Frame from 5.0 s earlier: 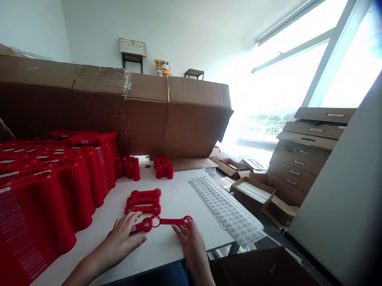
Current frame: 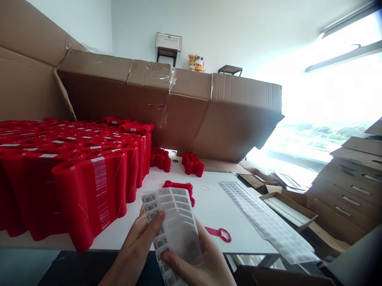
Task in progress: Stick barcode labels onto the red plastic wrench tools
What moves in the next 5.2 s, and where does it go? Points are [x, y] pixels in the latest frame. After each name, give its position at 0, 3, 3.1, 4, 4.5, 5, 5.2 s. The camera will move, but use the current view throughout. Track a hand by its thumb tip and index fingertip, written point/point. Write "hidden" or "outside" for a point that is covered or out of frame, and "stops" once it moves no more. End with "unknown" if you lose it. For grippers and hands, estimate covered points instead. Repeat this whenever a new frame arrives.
barcode label sheet: [174, 234] hidden [169, 239] [167, 240] [182, 232] [193, 233] [191, 234]

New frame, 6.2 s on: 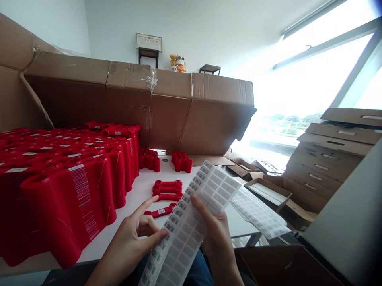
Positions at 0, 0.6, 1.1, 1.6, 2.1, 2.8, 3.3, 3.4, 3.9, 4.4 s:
barcode label sheet: [188, 222] [194, 223] [212, 219] [224, 217] [222, 219] [195, 224] [203, 231] [219, 227] [253, 239] [259, 245]
left hand: [170, 225]/[157, 194] [174, 238]/[166, 203] [171, 237]/[166, 214] [171, 239]/[164, 215] [165, 268]/[164, 217] [176, 238]/[174, 219] [151, 207]/[153, 207] [153, 213]/[155, 209] [154, 215]/[159, 209] [154, 216]/[161, 219]
right hand: [191, 193]/[191, 189] [202, 191]/[202, 187] [225, 187]/[228, 185] [241, 188]/[244, 188] [233, 189]/[234, 187] [189, 202]/[188, 202] [190, 210]/[190, 214] [207, 203]/[206, 207] [242, 206]/[242, 209] [248, 209]/[247, 211]

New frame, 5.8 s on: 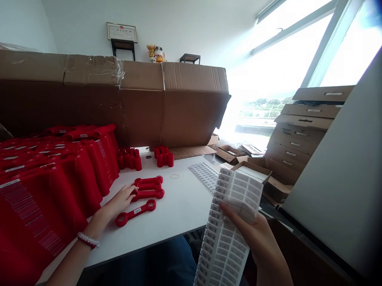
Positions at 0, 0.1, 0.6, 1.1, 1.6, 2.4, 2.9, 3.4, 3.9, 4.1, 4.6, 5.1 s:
barcode label sheet: [229, 226] [229, 227] [227, 227] [206, 229] [159, 223] [126, 214] [122, 220] [99, 232] [104, 224] [112, 219] [155, 202] [151, 205]
stack of red plastic wrenches: [148, 194] [147, 194] [148, 194] [146, 212] [141, 251] [127, 228] [114, 239] [102, 257] [110, 248] [113, 243] [150, 214] [145, 199]
left hand: [138, 194]/[139, 192] [138, 194]/[138, 190] [146, 199]/[146, 195] unknown
right hand: [220, 201]/[220, 201] [220, 201]/[220, 201] [218, 201]/[216, 201] [195, 201]/[195, 203] [145, 198]/[148, 195] [126, 208]/[128, 204] [110, 222]/[121, 224] [94, 243]/[105, 243] [109, 230]/[114, 230] [111, 225]/[120, 225] [147, 207]/[152, 207] [150, 191]/[152, 194]

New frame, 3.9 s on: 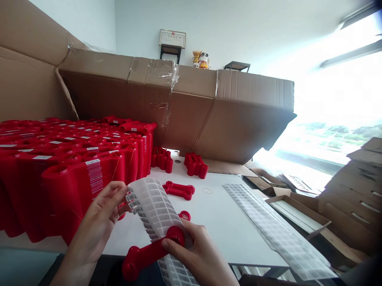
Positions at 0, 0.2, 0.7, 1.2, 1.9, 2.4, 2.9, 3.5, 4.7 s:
barcode label sheet: [161, 229] [168, 227] [208, 222] [207, 226] [195, 215] [193, 220] [193, 235] [185, 233] [186, 234]
stack of red plastic wrenches: [153, 252] [155, 244] [191, 231] [190, 213] [180, 209] [178, 209] [175, 226] [170, 226] [170, 228]
left hand: [130, 184]/[127, 185] [134, 183]/[129, 186] [121, 200]/[114, 201] [167, 228]/[158, 237] [168, 222]/[164, 227] [166, 211]/[162, 217] [163, 222]/[158, 229] [159, 217]/[154, 228] [159, 217]/[153, 231]
right hand: [162, 236]/[164, 237] [163, 231]/[168, 233] [200, 225]/[201, 225] [211, 210]/[205, 212] [194, 203]/[192, 207] [195, 200]/[192, 205] [191, 216]/[188, 225] [184, 216]/[182, 228] [186, 215]/[185, 229]

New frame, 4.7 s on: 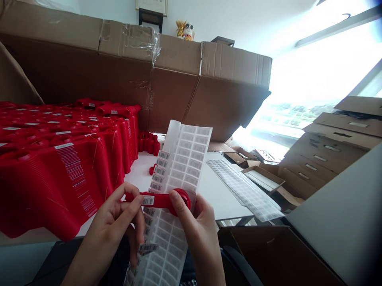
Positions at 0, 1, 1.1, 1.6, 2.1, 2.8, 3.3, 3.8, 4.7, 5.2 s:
barcode label sheet: [172, 203] [177, 198] [175, 198] [175, 192] [178, 197] [172, 200] [177, 204] [174, 210] [171, 208] [171, 206]
stack of red plastic wrenches: [158, 200] [160, 197] [159, 194] [148, 195] [161, 188] [153, 202] [165, 195] [162, 205] [157, 194] [155, 200]
left hand: [145, 192]/[141, 206] [153, 187]/[133, 194] [145, 186]/[131, 188] [149, 194]/[114, 176] [119, 208]/[91, 179] [135, 187]/[108, 170] [135, 188]/[142, 185] [131, 186]/[138, 187] [127, 180]/[134, 174] [128, 182]/[136, 175]
right hand: [171, 187]/[171, 199] [174, 186]/[175, 199] [176, 184]/[176, 196] [167, 187]/[166, 196] [176, 180]/[175, 186] [175, 189]/[173, 199] [186, 189]/[176, 186] [188, 211]/[174, 194] [176, 206]/[166, 195] [179, 205]/[168, 194]

